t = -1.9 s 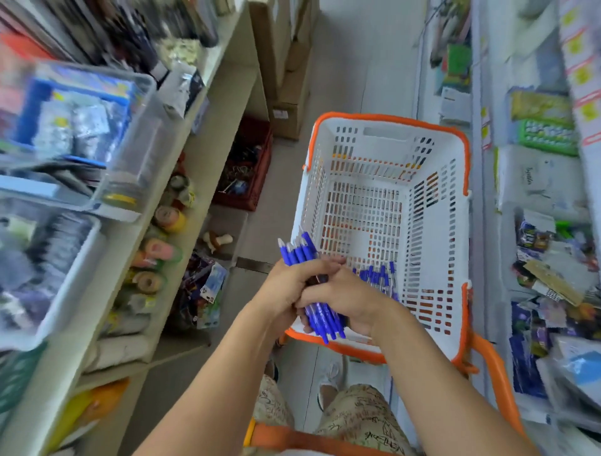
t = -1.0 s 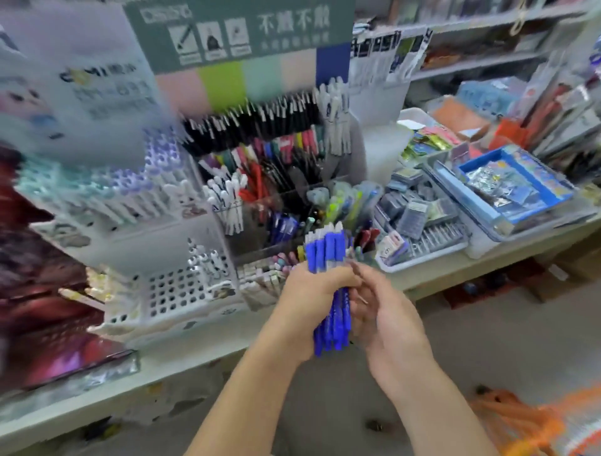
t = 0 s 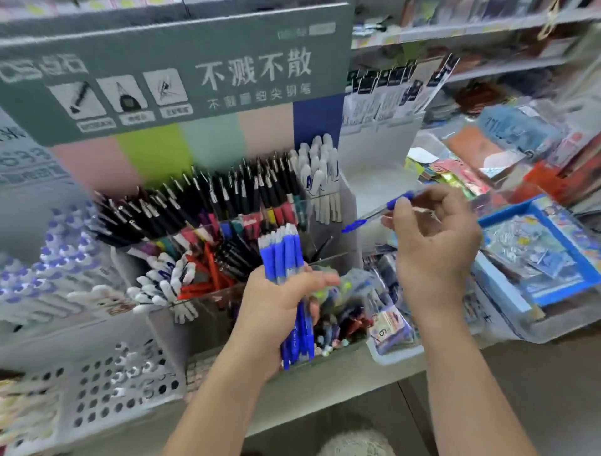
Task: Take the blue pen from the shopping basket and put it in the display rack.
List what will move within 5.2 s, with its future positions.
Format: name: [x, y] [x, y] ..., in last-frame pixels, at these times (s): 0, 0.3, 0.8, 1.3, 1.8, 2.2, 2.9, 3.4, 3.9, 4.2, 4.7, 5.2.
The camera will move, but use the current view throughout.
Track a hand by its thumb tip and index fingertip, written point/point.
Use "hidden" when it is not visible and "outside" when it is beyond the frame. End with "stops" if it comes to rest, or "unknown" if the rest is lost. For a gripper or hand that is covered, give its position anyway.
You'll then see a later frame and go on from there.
bunch of blue pens: [288, 293] [325, 276] [302, 278] [289, 275] [302, 281] [320, 285] [301, 285] [303, 287] [317, 290] [312, 290] [302, 288] [300, 285]
blue pen: [380, 212] [341, 225] [321, 243] [321, 248] [317, 237] [317, 237] [317, 237] hidden hidden hidden hidden hidden
blue pen: hidden hidden hidden hidden hidden hidden [344, 225] [318, 235] hidden hidden hidden hidden
blue pen: hidden hidden hidden hidden hidden hidden hidden hidden hidden [354, 252] [330, 236] [328, 233]
left hand: [327, 284]/[313, 280] [344, 268]/[340, 258] [322, 260]/[326, 255] [314, 257]/[315, 255] [332, 257]/[317, 263] [355, 262]/[348, 260] [329, 258]/[318, 260] [325, 261]/[321, 263] [340, 254]/[347, 253] [334, 256]/[338, 261] [326, 251]/[318, 264] [321, 249]/[317, 260]
right hand: [403, 199]/[410, 198] [343, 225]/[342, 214] [351, 222]/[352, 205] [312, 252]/[315, 246] [329, 225]/[329, 229] [330, 241]/[333, 247] [354, 209]/[355, 190] [323, 226]/[325, 219] [319, 239]/[318, 253] [366, 206]/[360, 213] [333, 229]/[337, 217] [336, 215]/[335, 220]

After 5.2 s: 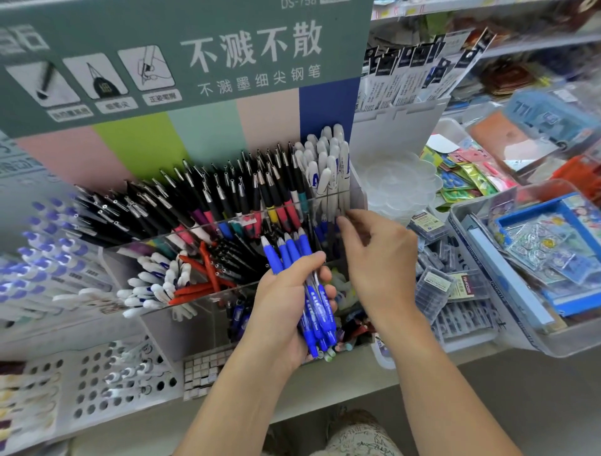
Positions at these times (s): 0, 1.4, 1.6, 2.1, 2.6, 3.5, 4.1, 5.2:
bunch of blue pens: [302, 293] [304, 279] [306, 279] [325, 291] [304, 292] [309, 297] [313, 307] [307, 294]
blue pen: hidden hidden hidden [336, 289] [376, 207] [339, 233] hidden hidden
blue pen: hidden hidden hidden hidden hidden hidden [360, 272] [348, 234]
left hand: [327, 255]/[322, 266] [319, 237]/[313, 252] [324, 232]/[321, 250] [358, 260]/[351, 265] [324, 252]/[318, 269] [327, 252]/[334, 253] [332, 261]/[343, 264] [325, 248]/[330, 251]
right hand: [345, 216]/[344, 221] [337, 218]/[345, 206] [340, 224]/[338, 223] [333, 242]/[334, 254] [395, 183]/[394, 180] [361, 233]/[357, 228] [382, 228]/[375, 225] [359, 217]/[357, 219]

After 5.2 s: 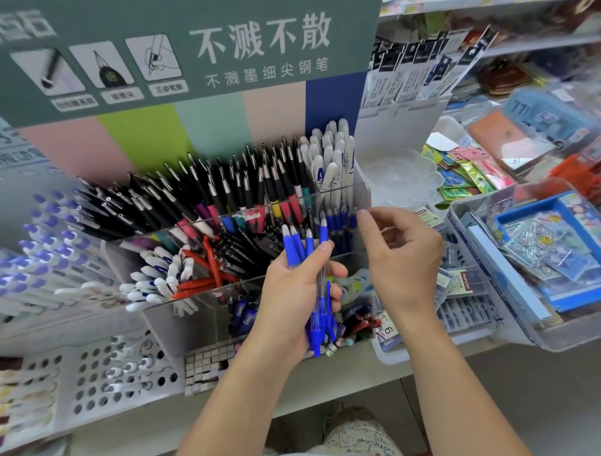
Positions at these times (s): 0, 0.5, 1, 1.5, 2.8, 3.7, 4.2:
bunch of blue pens: [311, 289] [314, 293] [306, 293] [307, 291] [307, 288] [299, 291] [309, 287]
blue pen: [324, 273] [367, 244] [352, 230] hidden hidden hidden hidden
blue pen: hidden hidden hidden [319, 282] [353, 228] hidden hidden
blue pen: hidden hidden hidden hidden [321, 279] [349, 240] [339, 234]
left hand: [329, 242]/[333, 245] [331, 244]/[338, 261] [311, 252]/[324, 260] [325, 246]/[336, 247] [329, 242]/[329, 243] [300, 247]/[315, 264] [316, 244]/[327, 249]
right hand: [363, 212]/[361, 214] [404, 207]/[405, 206] [358, 226]/[360, 216] [372, 216]/[380, 228] [352, 225]/[355, 196] [371, 201]/[365, 202] [341, 222]/[345, 226]

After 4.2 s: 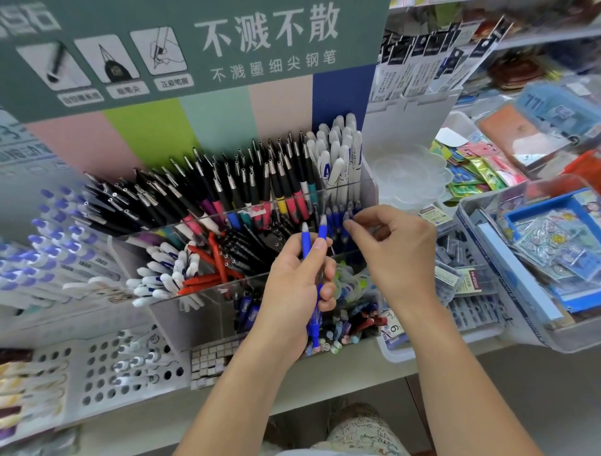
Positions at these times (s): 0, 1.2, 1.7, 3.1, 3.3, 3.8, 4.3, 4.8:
bunch of blue pens: [315, 284] [315, 262] [332, 257] hidden hidden hidden hidden hidden
left hand: [322, 241]/[333, 246] [315, 235]/[328, 241] [344, 241]/[351, 235] [401, 298]/[407, 309] [499, 433]/[500, 450] outside outside outside
right hand: [348, 219]/[351, 223] [362, 220]/[363, 210] [363, 212]/[353, 220] [446, 304]/[446, 293] outside outside outside outside

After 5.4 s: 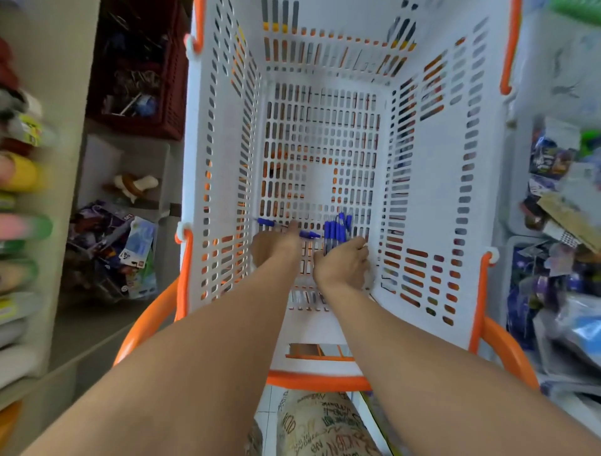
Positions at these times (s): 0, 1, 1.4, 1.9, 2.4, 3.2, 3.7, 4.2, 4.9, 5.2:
bunch of blue pens: [337, 246] [305, 259] [292, 243] [239, 252] hidden hidden hidden hidden hidden hidden
left hand: [293, 218]/[280, 241] [317, 228]/[314, 242] [303, 217]/[303, 221] [296, 205]/[284, 212] unknown
right hand: [321, 249]/[355, 241] [296, 256]/[288, 258] [302, 263]/[298, 222] [303, 210]/[250, 199] unknown

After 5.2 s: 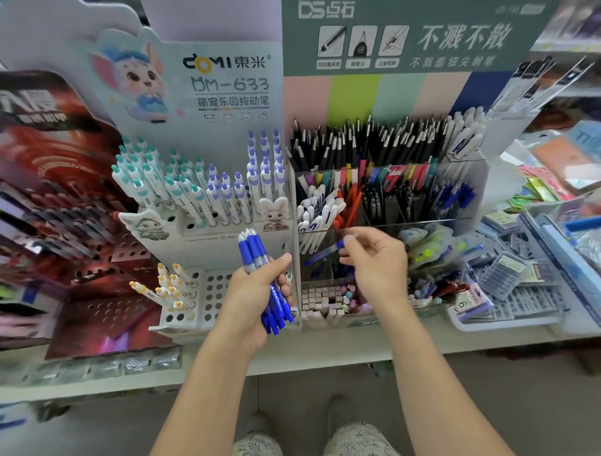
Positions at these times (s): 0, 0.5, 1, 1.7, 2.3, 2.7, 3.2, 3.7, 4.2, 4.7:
bunch of blue pens: [264, 281] [283, 282] [307, 286] [276, 274] [284, 274] [306, 280] [290, 279] [278, 279] [288, 287] [310, 287]
blue pen: hidden hidden hidden hidden hidden hidden [335, 254] [320, 264] [326, 261] hidden
left hand: [292, 258]/[281, 267] [307, 263]/[300, 268] [339, 269]/[337, 274] [303, 244]/[292, 254] [305, 246]/[296, 257] [332, 257]/[326, 264] [314, 251]/[308, 266] [298, 248]/[296, 258] [309, 258]/[307, 268] [338, 261]/[339, 275]
right hand: [350, 238]/[345, 233] [333, 253]/[339, 247] [316, 247]/[311, 256] [329, 255]/[326, 253] [342, 239]/[347, 241] [320, 240]/[319, 252] [362, 230]/[355, 235] [334, 257]/[331, 258] [332, 262]/[338, 258] [326, 243]/[320, 260]

